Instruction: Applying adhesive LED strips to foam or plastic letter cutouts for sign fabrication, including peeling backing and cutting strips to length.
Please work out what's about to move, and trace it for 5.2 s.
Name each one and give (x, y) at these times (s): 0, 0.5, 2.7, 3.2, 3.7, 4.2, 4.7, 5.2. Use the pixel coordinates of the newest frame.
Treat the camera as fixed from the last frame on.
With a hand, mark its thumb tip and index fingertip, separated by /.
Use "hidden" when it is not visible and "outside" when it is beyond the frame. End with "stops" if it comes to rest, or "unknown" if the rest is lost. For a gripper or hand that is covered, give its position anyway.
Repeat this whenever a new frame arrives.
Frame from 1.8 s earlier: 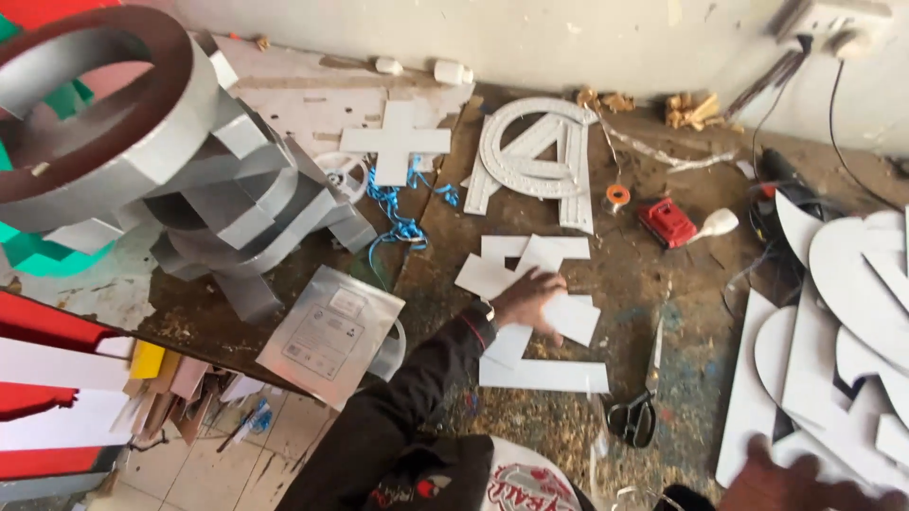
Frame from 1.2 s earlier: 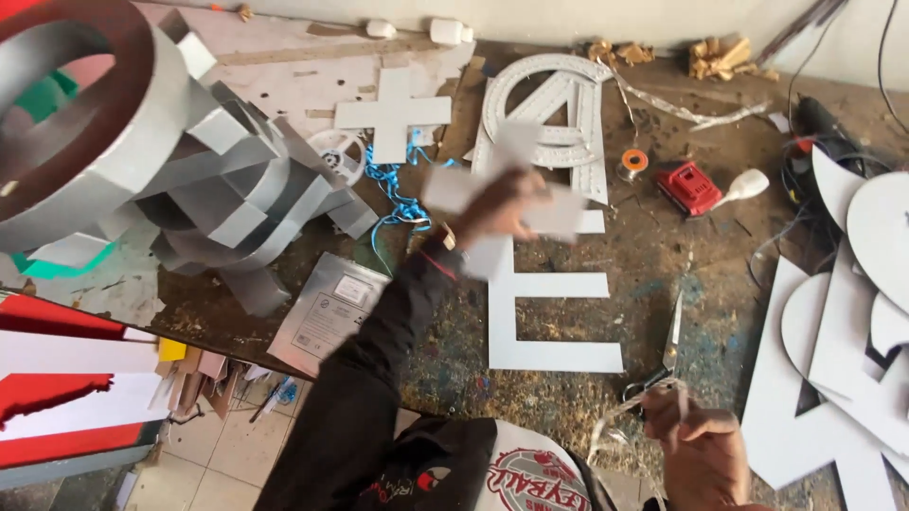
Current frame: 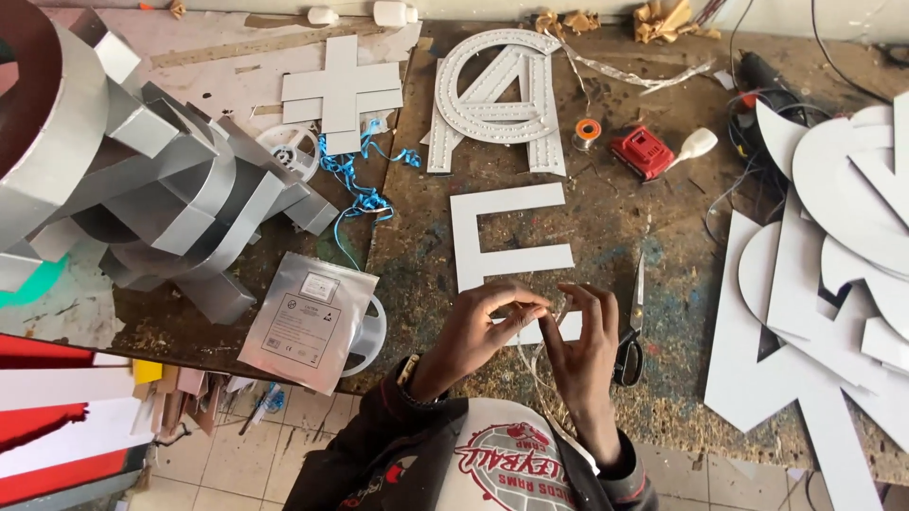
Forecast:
white LED strip: (537, 362) (500, 359) (367, 376) (337, 259) (400, 288) (561, 362) (578, 232) (555, 227)
left hand: (540, 314)/(545, 303) (412, 258)/(422, 254) unknown
right hand: (544, 311)/(563, 286) (562, 349)/(581, 327) (614, 369)/(615, 391) (637, 405)/(634, 430) (640, 412)/(630, 404) (604, 295)/(588, 270) (583, 243)/(570, 250) (561, 220)/(550, 238)

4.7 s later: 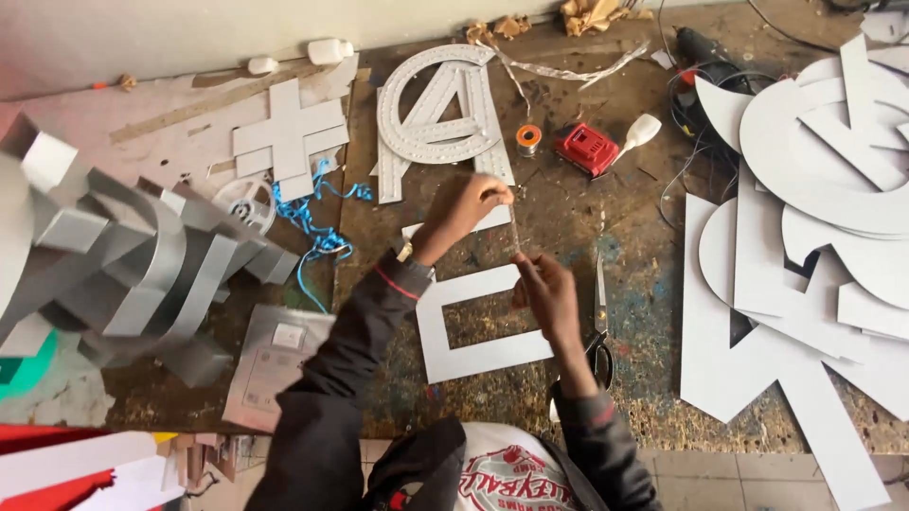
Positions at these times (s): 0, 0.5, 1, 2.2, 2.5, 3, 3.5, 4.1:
left hand: (510, 197)/(508, 194) (501, 202)/(502, 203) (503, 201)/(499, 205) (501, 198)/(503, 195) (498, 197)/(501, 195) (497, 198)/(500, 193) (498, 203)/(496, 191) (494, 227)/(506, 205)
right hand: (521, 259)/(512, 266) (513, 230)/(508, 248) (509, 230)/(506, 245) (514, 229)/(508, 241) (516, 229)/(509, 239) (511, 232)/(506, 244) (511, 233)/(506, 243) (514, 244)/(506, 251)

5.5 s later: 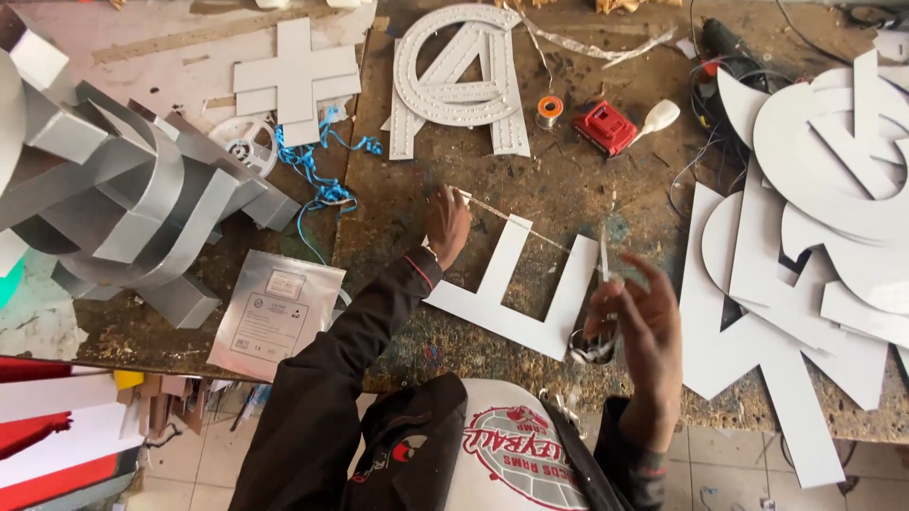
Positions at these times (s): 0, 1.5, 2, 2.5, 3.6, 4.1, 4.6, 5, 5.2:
white letter E cutout: (497, 273) (498, 275) (495, 282) (513, 259) (508, 268) (508, 266) (505, 267) (489, 298) (494, 290)
white LED strip: (547, 238) (549, 227) (531, 225) (525, 253) (524, 253) (520, 252) (511, 253) (484, 247) (514, 279)
left hand: (466, 211)/(453, 193) (470, 204)/(467, 206) (461, 210)/(464, 207) (462, 210)/(468, 209) (469, 205)/(470, 207) (464, 205)/(465, 207) stops
right hand: (611, 289)/(617, 257) (482, 220)/(489, 210) (474, 210)/(468, 208) (463, 222)/(463, 225) (452, 220)/(458, 223) (447, 221)/(455, 227) (459, 260)/(476, 266) (478, 243)/(483, 255) (511, 289)/(519, 297)

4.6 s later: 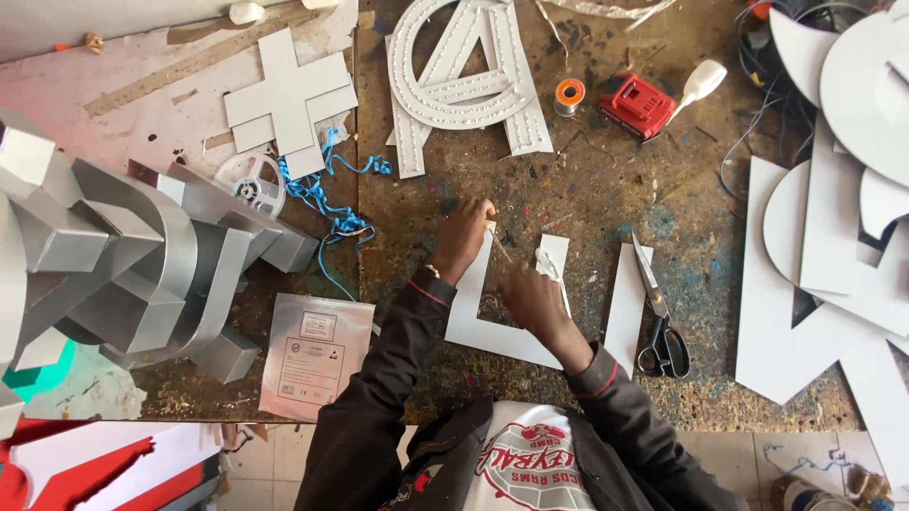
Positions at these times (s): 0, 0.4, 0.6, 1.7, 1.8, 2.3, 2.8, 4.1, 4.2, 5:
white letter E cutout: (543, 284) (529, 313) (533, 301) (525, 272) (525, 273) (519, 268) (505, 261) (500, 252) stops
white LED strip: (547, 265) (518, 265) (554, 294) (609, 354) (594, 361) (592, 364) (607, 273) (580, 270) (600, 284) (585, 275)
left hand: (488, 221)/(489, 217) (483, 223)/(488, 222) (481, 216)/(487, 215) (458, 204)/(463, 204) (454, 203)/(466, 199) (438, 220)/(439, 220) (415, 257)/(398, 253) (431, 323)/(433, 325) (430, 325)/(431, 323) (446, 317)/(445, 317)
right hand: (493, 282)/(512, 283) (513, 273)/(519, 280) (554, 316)/(563, 319) (660, 447)/(644, 432) (697, 496)/(678, 477) outside/(690, 504) (701, 282)/(725, 280) (699, 243)/(691, 229) (560, 291)/(564, 276) (486, 312)/(482, 301)

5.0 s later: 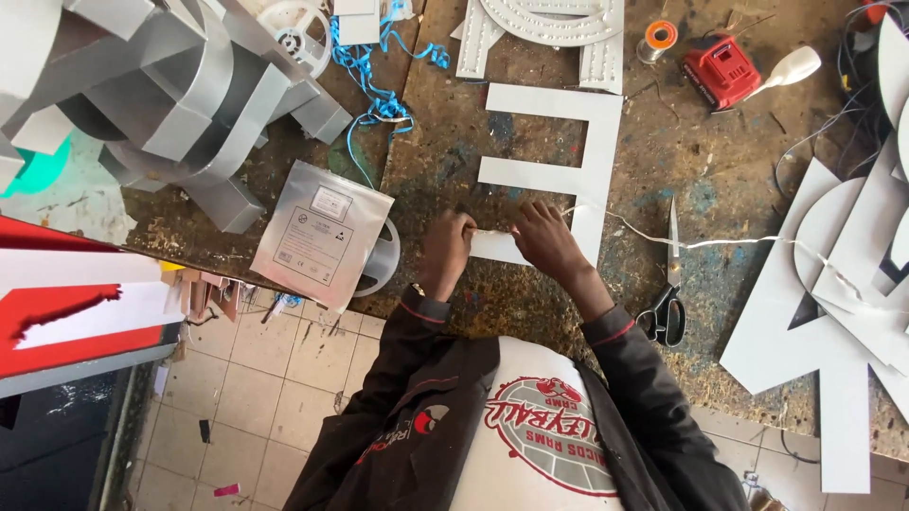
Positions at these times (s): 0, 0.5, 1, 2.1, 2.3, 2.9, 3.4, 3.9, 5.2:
white LED strip: (625, 223) (631, 245) (648, 242) (637, 305) (639, 304) (649, 290) (653, 304) stops
left hand: (472, 227)/(471, 227) (457, 211)/(463, 208) (471, 233)/(467, 234) (468, 235)/(467, 230) (470, 232)/(468, 229) (469, 233)/(471, 236) (463, 241)/(465, 246) (462, 247)/(463, 248) (489, 279)/(473, 249)
right hand: (512, 234)/(511, 222) (509, 252)/(512, 236) (520, 252)/(515, 236) (569, 256)/(573, 271) (569, 254)/(576, 270) (536, 276)/(542, 293) (558, 257)/(567, 276) stops

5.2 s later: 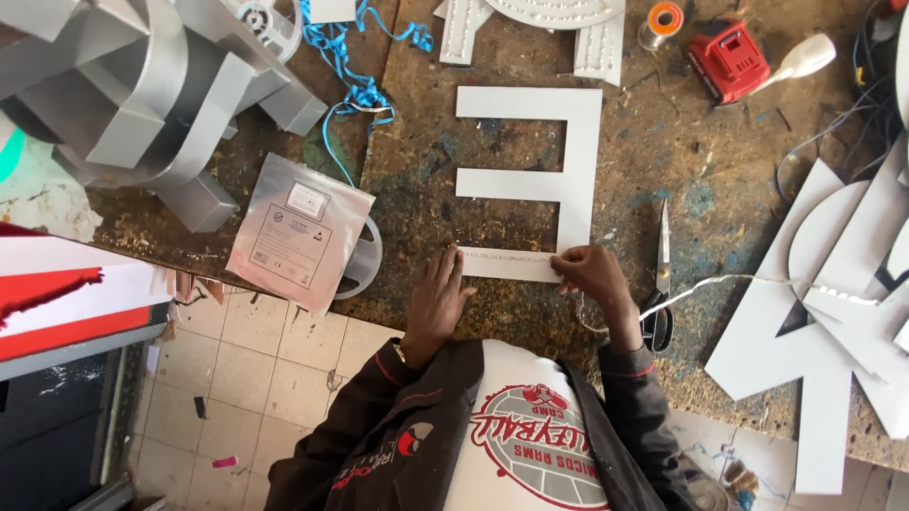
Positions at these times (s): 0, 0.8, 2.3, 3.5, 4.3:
white letter E cutout: (525, 186) (530, 182) (571, 205) (568, 199) (568, 196)
white LED strip: (646, 312) (673, 303) (661, 312) stops
left hand: (475, 287)/(459, 255) (455, 256)/(470, 237) (509, 242)/(503, 250) (501, 247)/(503, 244) (502, 251)/(500, 254)
right hand: (547, 262)/(555, 277) (568, 264)/(568, 278) (510, 284)/(506, 278) (524, 257)/(530, 265) (517, 251)/(528, 260)

